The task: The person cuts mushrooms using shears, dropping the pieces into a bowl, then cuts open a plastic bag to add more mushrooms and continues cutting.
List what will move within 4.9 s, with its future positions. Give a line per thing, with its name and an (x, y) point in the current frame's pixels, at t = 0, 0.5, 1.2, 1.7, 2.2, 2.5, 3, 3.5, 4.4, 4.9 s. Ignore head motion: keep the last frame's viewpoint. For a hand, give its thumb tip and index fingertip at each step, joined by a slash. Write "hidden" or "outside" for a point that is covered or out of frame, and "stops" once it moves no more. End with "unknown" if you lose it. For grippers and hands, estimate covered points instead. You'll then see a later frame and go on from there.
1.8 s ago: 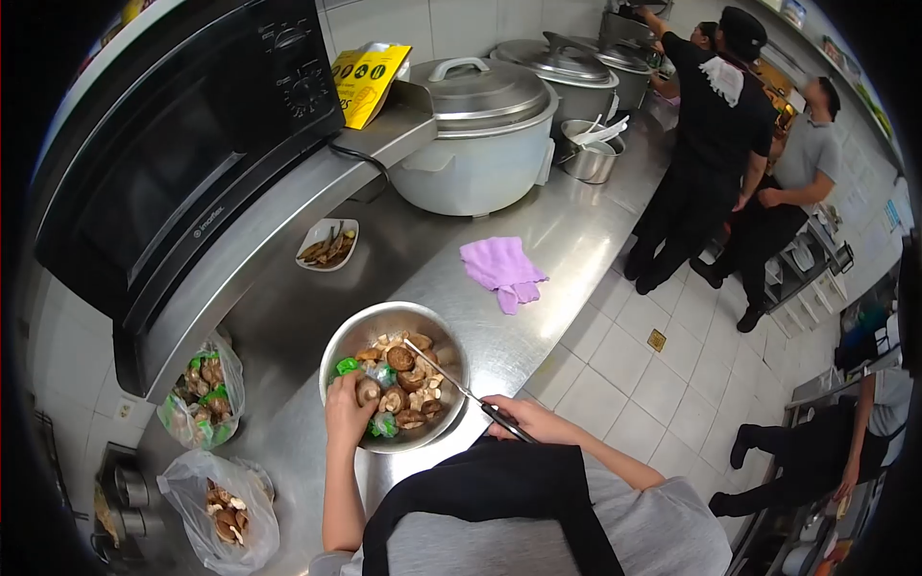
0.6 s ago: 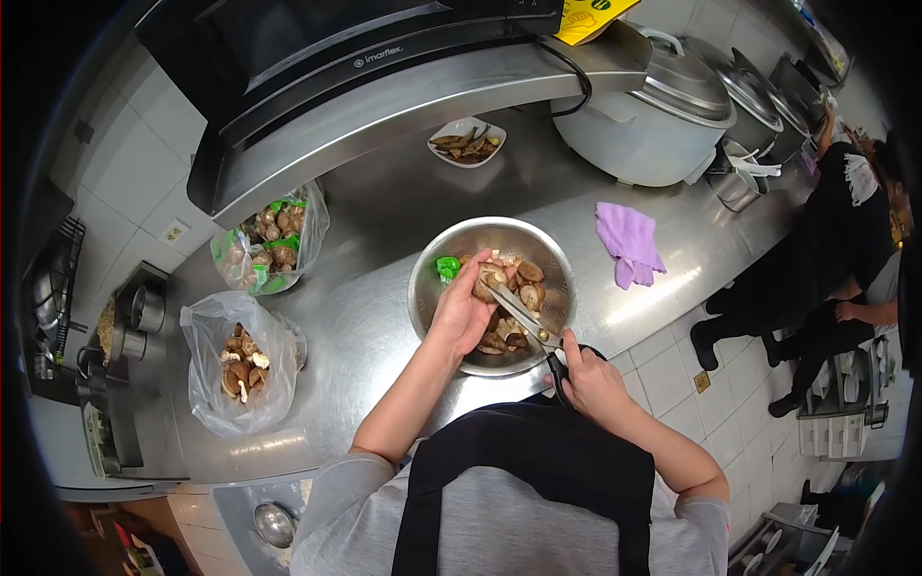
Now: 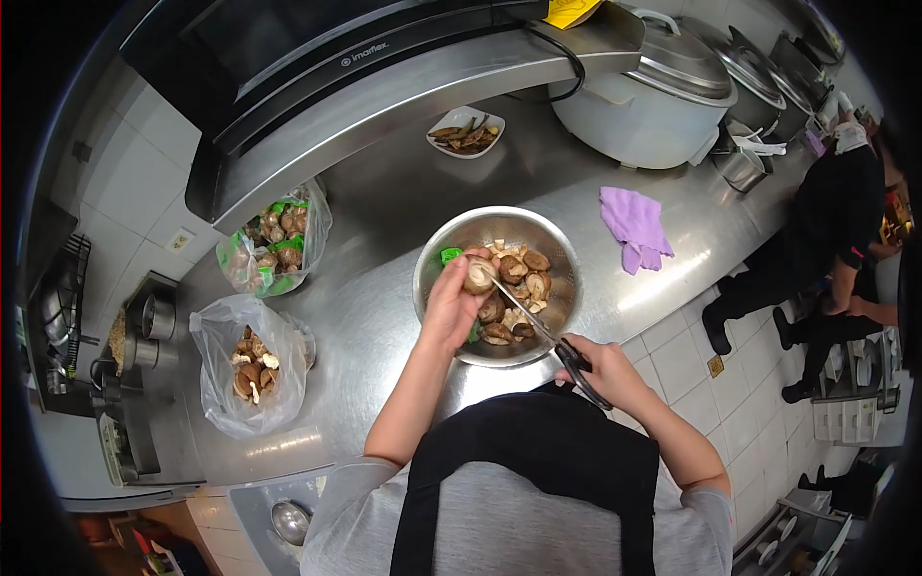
black-handled kitchen shears: (547, 336) (557, 332) (558, 333) (551, 335) (584, 329) (590, 329) (596, 351) (578, 348) (588, 326) (569, 332)
brown shiitake mushroom: (478, 275) (503, 252) (517, 266) (505, 269) hidden hidden hidden hidden hidden hidden
brown shiitake mushroom: hidden hidden hidden hidden hidden hidden hidden hidden (500, 293) (485, 258)
left hand: (458, 256)/(474, 248) (486, 252)/(484, 235) (498, 267)/(494, 261) (457, 243)/(496, 242) (241, 313)/(242, 303) (262, 309)/(246, 300) (526, 312)/(550, 281) (507, 302)/(516, 283) (502, 298)/(502, 285) (459, 248)/(483, 243)
right hand: (558, 375)/(565, 333) (560, 383)/(560, 338) (555, 375)/(564, 332) (553, 375)/(563, 344) (590, 366)/(577, 349) (592, 362)/(584, 344) (595, 385)/(587, 362) (580, 380)/(568, 366) (589, 362)/(586, 339) (571, 379)/(578, 343)

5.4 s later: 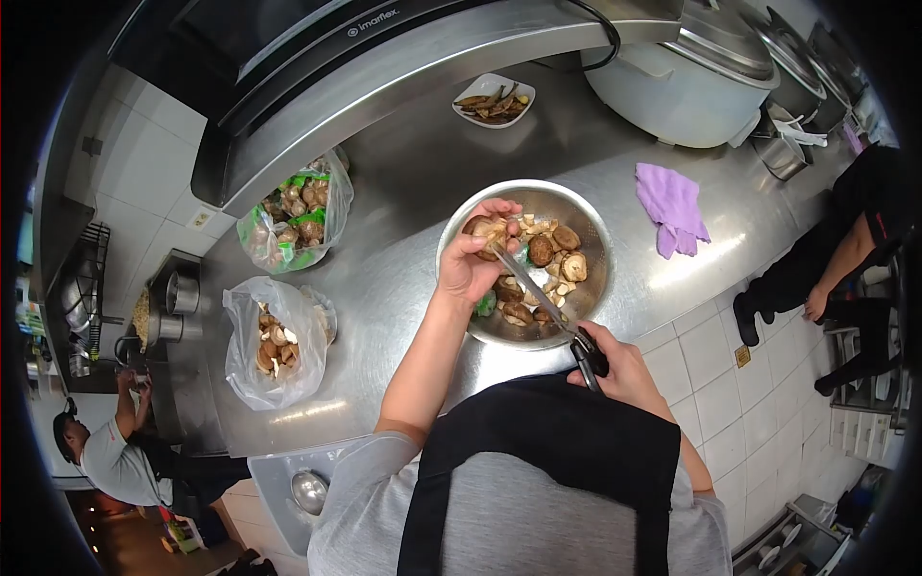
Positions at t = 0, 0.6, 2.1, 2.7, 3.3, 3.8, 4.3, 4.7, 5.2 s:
black-handled kitchen shears: (559, 318) (555, 304) (576, 306) (577, 314) (582, 316) (582, 309) (568, 325) (580, 345) (597, 296)
brown shiitake mushroom: (487, 235) (497, 236) (483, 248) (534, 232) (551, 247) (549, 250) (531, 265) (436, 259) (259, 319)
left hand: (479, 236)/(502, 207) (477, 206)/(498, 204) (465, 225)/(489, 227) (523, 230)/(522, 209) (535, 252)/(531, 234) (534, 254)/(532, 241) (495, 223)/(540, 222) (402, 243)/(431, 228) (274, 312)/(256, 310)
right hand: (568, 379)/(583, 322) (556, 361)/(586, 305) (617, 332)/(564, 336) (576, 361)/(580, 333) (577, 362)/(592, 318) (576, 365)/(594, 319) (568, 370)/(579, 336) (575, 378)/(573, 342) (603, 343)/(599, 315)

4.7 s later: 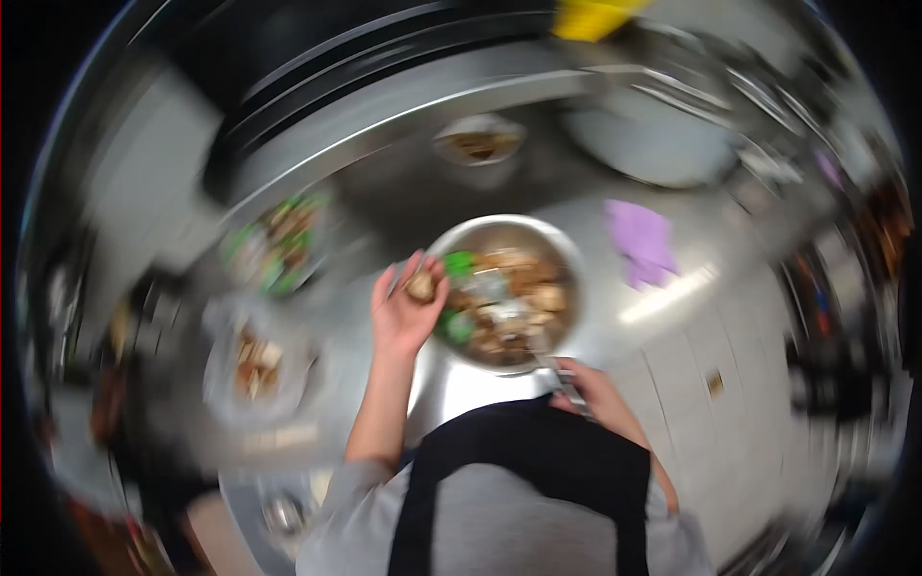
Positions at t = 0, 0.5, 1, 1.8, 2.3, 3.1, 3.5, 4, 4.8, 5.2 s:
black-handled kitchen shears: (555, 369) (570, 322) (604, 347) (578, 343) (570, 327) (535, 341) (558, 348) (567, 344) (547, 341) (575, 328)
brown shiitake mushroom: (419, 287) (241, 336) hidden hidden hidden hidden hidden hidden hidden hidden
brown shiitake mushroom: hidden hidden hidden (526, 250) (525, 257) (462, 276) (511, 266) (537, 279) (362, 292) (242, 338)
left hand: (388, 270)/(416, 256) (257, 330)/(239, 327) (514, 307)/(530, 266) (511, 255)/(519, 237) (515, 252)/(520, 233) (454, 272)/(457, 258) (496, 271)/(494, 252) (520, 283)/(521, 264) (335, 279)/(362, 264) (255, 326)/(240, 323)
right hand: (551, 399)/(548, 366) (577, 365)/(573, 340) (601, 385)/(602, 362) (569, 398)/(591, 353) (560, 381)/(598, 335) (541, 378)/(550, 351) (557, 394)/(562, 353) (565, 391)/(572, 353) (563, 389)/(552, 361) (581, 367)/(570, 347)

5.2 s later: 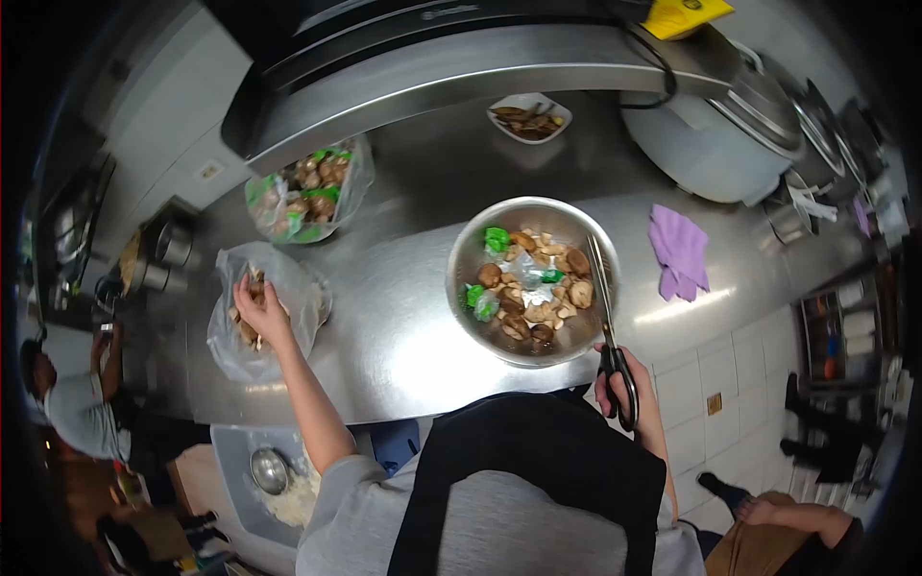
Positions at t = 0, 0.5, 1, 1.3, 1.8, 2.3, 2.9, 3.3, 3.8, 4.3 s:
black-handled kitchen shears: (608, 331) (639, 340) (631, 353) (603, 345) (582, 321) (572, 324) (590, 316) (578, 351) (574, 355) (575, 348)
brown shiitake mushroom: hidden hidden (575, 269) (554, 248) (538, 257) (491, 280) (462, 300) (490, 291) (535, 287) (550, 282)
left hand: (270, 278)/(254, 272) (584, 304)/(609, 292) (572, 272)/(575, 257) (540, 223)/(566, 224) (523, 238)/(543, 231) (475, 268)/(480, 250) (462, 303)/(456, 283) (489, 295)/(469, 284) (531, 290)/(514, 280) (542, 287)/(530, 278)
right hand: (608, 372)/(599, 349) (630, 378)/(626, 358) (613, 391)/(631, 360) (589, 394)/(622, 350) (578, 376)/(614, 326) (592, 354)/(575, 334) (622, 328)/(581, 325) (613, 399)/(584, 356) (575, 399)/(575, 354) (572, 390)/(577, 353)

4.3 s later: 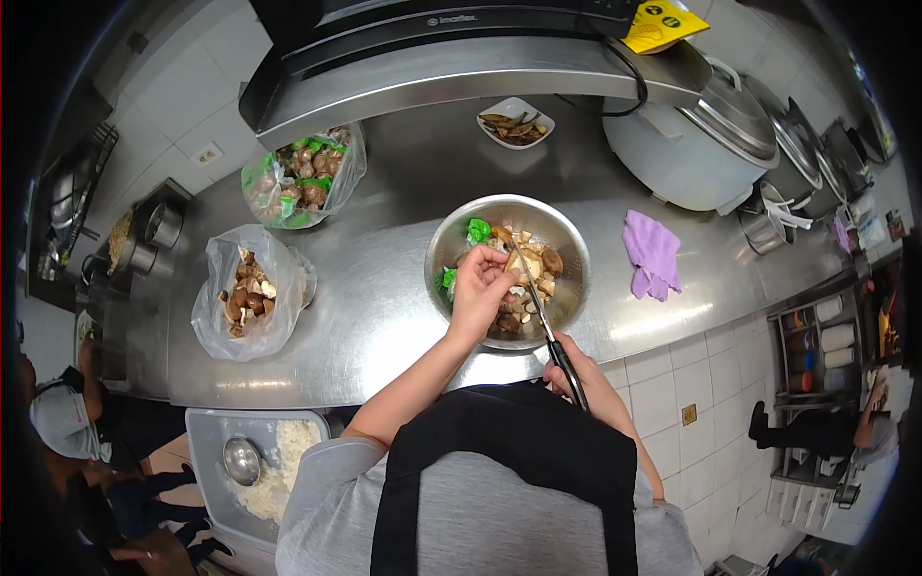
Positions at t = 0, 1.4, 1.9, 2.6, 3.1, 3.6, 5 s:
black-handled kitchen shears: (547, 330) (595, 346) (585, 341) (564, 332) (566, 320) (562, 319) (575, 334)
brown shiitake mushroom: hidden hidden hidden (515, 238) (518, 237) (519, 257) (555, 255)
left hand: (516, 270)/(506, 261) (293, 243)/(276, 225) (553, 291)/(568, 269) (509, 216)/(530, 217) (502, 220)/(527, 217) (518, 234)/(537, 243) (546, 249)/(542, 244)
right hand: (544, 369)/(549, 337) (592, 378)/(590, 356) (583, 376)/(581, 352) (553, 375)/(571, 337) (555, 367)/(589, 330) (561, 363)/(589, 322) (558, 372)/(577, 330)

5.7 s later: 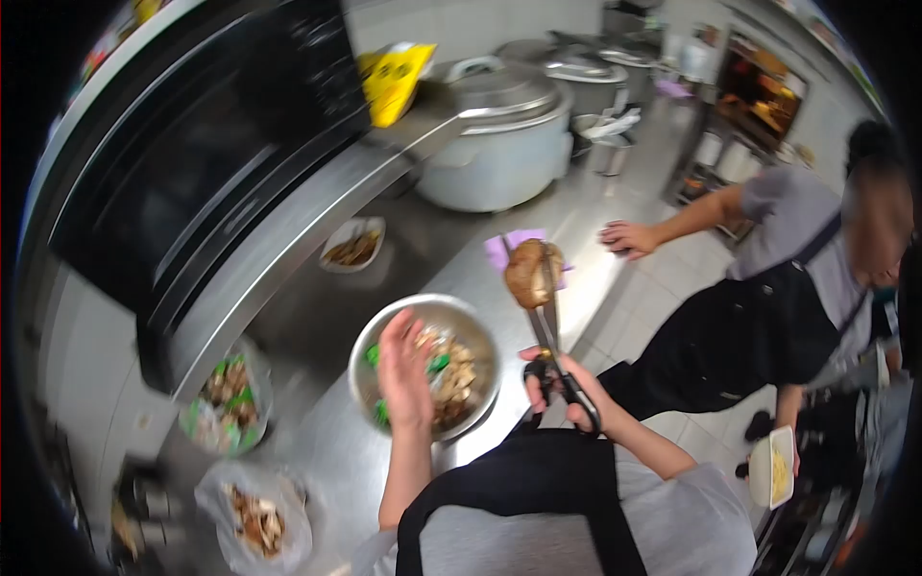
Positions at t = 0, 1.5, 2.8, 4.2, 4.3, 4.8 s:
black-handled kitchen shears: (547, 346) (472, 407) (459, 345) (420, 431) (418, 438) (429, 424)
brown shiitake mushroom: (532, 272) (396, 391) hidden hidden hidden hidden
left hand: (385, 343)/(401, 314) (348, 387)/(366, 359) (414, 396)/(399, 384) (351, 478)/(346, 466) (349, 494)/(344, 479) (348, 475)/(338, 458)
right hand: (580, 414)/(521, 352) (496, 440)/(479, 407) (486, 370)/(468, 353) (472, 429)/(419, 410) (469, 435)/(414, 418) (482, 432)/(430, 408)

